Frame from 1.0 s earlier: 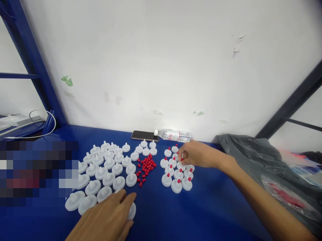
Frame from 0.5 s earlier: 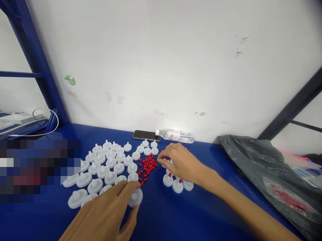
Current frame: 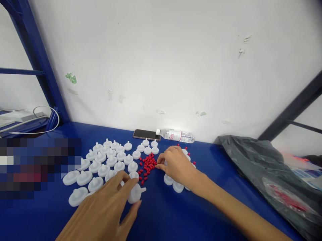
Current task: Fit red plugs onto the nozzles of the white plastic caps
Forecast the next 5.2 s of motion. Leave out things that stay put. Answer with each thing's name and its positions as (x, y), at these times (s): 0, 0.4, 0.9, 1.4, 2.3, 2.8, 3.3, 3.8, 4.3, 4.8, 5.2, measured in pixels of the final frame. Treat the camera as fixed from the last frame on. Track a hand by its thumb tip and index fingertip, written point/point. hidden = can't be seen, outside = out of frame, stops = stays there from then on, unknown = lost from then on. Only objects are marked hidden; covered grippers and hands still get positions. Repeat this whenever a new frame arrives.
white plastic nozzle cap: (135, 193) (136, 194) (134, 183) (138, 181) (139, 195) (182, 137) (184, 147) stops
white plastic nozzle cap: hidden hidden hidden hidden hidden hidden (119, 195) (130, 201) (134, 198) (136, 189) (139, 185)
small red plug: hidden (157, 165) (147, 174) (146, 176) (168, 142) (172, 135) (178, 140) (186, 145) stops
left hand: (131, 194)/(136, 180) (134, 194)/(140, 181) (135, 184)/(136, 170) (143, 182)/(142, 169) (165, 200)/(163, 196) (128, 172)/(130, 164) (121, 185)/(124, 177) (121, 199)/(130, 199) (127, 199)/(138, 188) (133, 191)/(137, 180) (139, 187)/(143, 176)
right hand: (157, 166)/(159, 166) (158, 164)/(158, 166) (149, 175)/(148, 173) (145, 178)/(144, 175) (140, 204)/(141, 203) (184, 136)/(182, 136) (183, 139)/(184, 141) (157, 164)/(155, 163) (156, 169)/(157, 170) (147, 183)/(145, 181) (146, 181)/(146, 179)

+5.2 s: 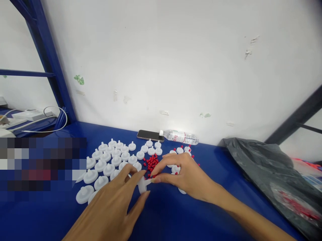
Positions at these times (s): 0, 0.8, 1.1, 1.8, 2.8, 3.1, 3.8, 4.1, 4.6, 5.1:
white plastic nozzle cap: (143, 185) (145, 189) (148, 182) (167, 172) stops
white plastic nozzle cap: hidden hidden hidden (138, 181) (136, 194) (137, 192) (148, 182) (145, 188) (165, 189) (165, 189)
small red plug: (152, 179) (155, 178) (157, 177) hidden hidden hidden hidden hidden hidden (169, 167)
small red plug: hidden hidden hidden hidden (145, 179) (142, 182) (156, 184) (162, 183) (167, 183) (167, 184)
left hand: (144, 187)/(147, 176) (163, 195)/(165, 186) (158, 182)/(155, 173) (131, 183)/(138, 177) (131, 195)/(136, 185) (136, 191)/(136, 194) (156, 182)/(160, 172) (168, 201)/(165, 188) (136, 171)/(137, 168) (131, 167)/(133, 171)
right hand: (151, 181)/(150, 179) (148, 199)/(147, 198) (154, 182)/(154, 181) (157, 180)/(154, 175) (150, 178)/(145, 178) (144, 185)/(141, 183) (147, 190)/(145, 187) (145, 200)/(144, 199) (164, 187)/(164, 186) (161, 148)/(160, 148)

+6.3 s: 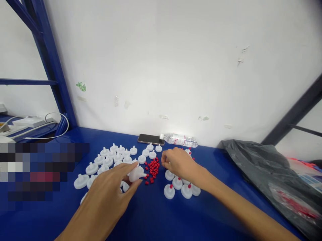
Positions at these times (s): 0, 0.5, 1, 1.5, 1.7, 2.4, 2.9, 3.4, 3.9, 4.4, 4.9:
white plastic nozzle cap: (135, 174) (139, 173) (136, 172) (132, 172) (139, 168) (166, 160) stops
white plastic nozzle cap: (158, 149) (158, 149) hidden hidden hidden (158, 149) (142, 161) (134, 168) (135, 170) (136, 171) (137, 173)
small red plug: hidden hidden hidden hidden hidden hidden hidden hidden (158, 160) (151, 157) (145, 164)
right hand: (164, 163)/(164, 167) (148, 174)/(141, 163) (143, 169)/(143, 166) (140, 186)/(129, 179) (144, 169)/(142, 170) (160, 150)/(154, 146) (157, 153)/(141, 157) (159, 153)/(159, 158) (160, 159)/(158, 160) (152, 153)/(149, 158) (144, 160)/(142, 163)

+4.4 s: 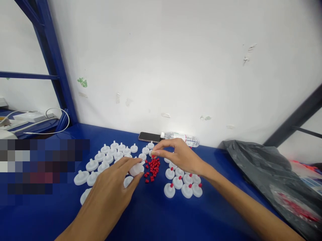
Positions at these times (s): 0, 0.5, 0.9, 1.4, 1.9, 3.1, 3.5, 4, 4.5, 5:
white plastic nozzle cap: (137, 169) (137, 171) (136, 169) (139, 173) (140, 177) (165, 166) (165, 166) (165, 166) (165, 166) hidden
white plastic nozzle cap: (153, 154) (153, 154) (153, 154) (153, 154) (153, 154) (153, 154) (152, 153) (134, 166) (128, 162) (128, 163)
small red plug: (152, 155) (146, 162) (142, 163) hidden hidden hidden hidden hidden hidden hidden
left hand: (140, 170)/(142, 161) (143, 171)/(146, 163) (146, 170)/(147, 158) (150, 174)/(150, 158) (154, 174)/(153, 164) (139, 172)/(140, 164) (140, 171)/(141, 166) (142, 166)/(135, 148) (140, 163)/(134, 155) (137, 163)/(134, 154)
right hand: (153, 152)/(151, 156) (146, 158)/(144, 161) (142, 161)/(138, 164) (146, 181)/(137, 181) (147, 182)/(141, 185) (157, 157)/(150, 148) (156, 158)/(149, 150) (154, 169)/(132, 157) (159, 154)/(158, 158) (160, 158)/(159, 160)

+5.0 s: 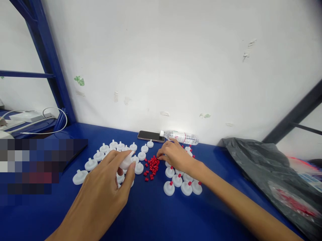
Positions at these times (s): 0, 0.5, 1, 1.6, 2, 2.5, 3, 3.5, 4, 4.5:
white plastic nozzle cap: (126, 161) (134, 166) (138, 165) (137, 170) (136, 170) (161, 152) (160, 152) hidden hidden hidden
white plastic nozzle cap: (150, 144) (150, 144) (150, 144) (150, 144) (150, 144) (150, 144) (150, 142) (129, 158) (128, 158) (132, 163)
small red plug: hidden (154, 156) (148, 159) hidden hidden hidden hidden hidden hidden hidden
small red plug: hidden hidden hidden hidden hidden hidden hidden hidden (152, 157) (149, 149)
left hand: (135, 162)/(133, 153) (139, 167)/(139, 156) (145, 168)/(144, 156) (151, 167)/(150, 160) (149, 172)/(147, 157) (138, 164)/(137, 157) (135, 162)/(136, 156) (139, 163)/(134, 149) (137, 161)/(135, 145) (140, 164)/(137, 152)
right hand: (159, 156)/(158, 159) (155, 154)/(155, 156) (146, 165)/(146, 160) (142, 172)/(142, 177) (141, 172)/(141, 174) (159, 148)/(158, 146) (153, 141)/(148, 141) (149, 148)/(140, 148) (157, 156)/(152, 160) (150, 150)/(150, 151)

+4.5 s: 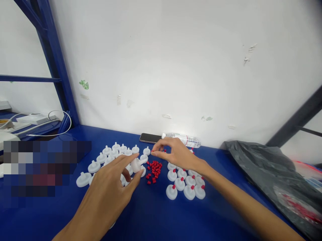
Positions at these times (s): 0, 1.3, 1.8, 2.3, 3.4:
white plastic nozzle cap: (136, 165) (138, 174) (164, 157) (165, 162) (166, 161)
white plastic nozzle cap: (142, 171) (142, 171) (142, 171) (142, 175) (150, 182)
small red plug: (151, 152) hidden (166, 152) (166, 157) (167, 157)
left hand: (143, 167)/(140, 155) (152, 172)/(149, 160) (138, 169)/(140, 164) (133, 178)/(146, 176) (146, 184)/(151, 179)
right hand: (153, 153)/(153, 154) (142, 176)/(142, 179) (166, 156)/(165, 156) (166, 160)/(163, 159) (154, 175)/(150, 174)

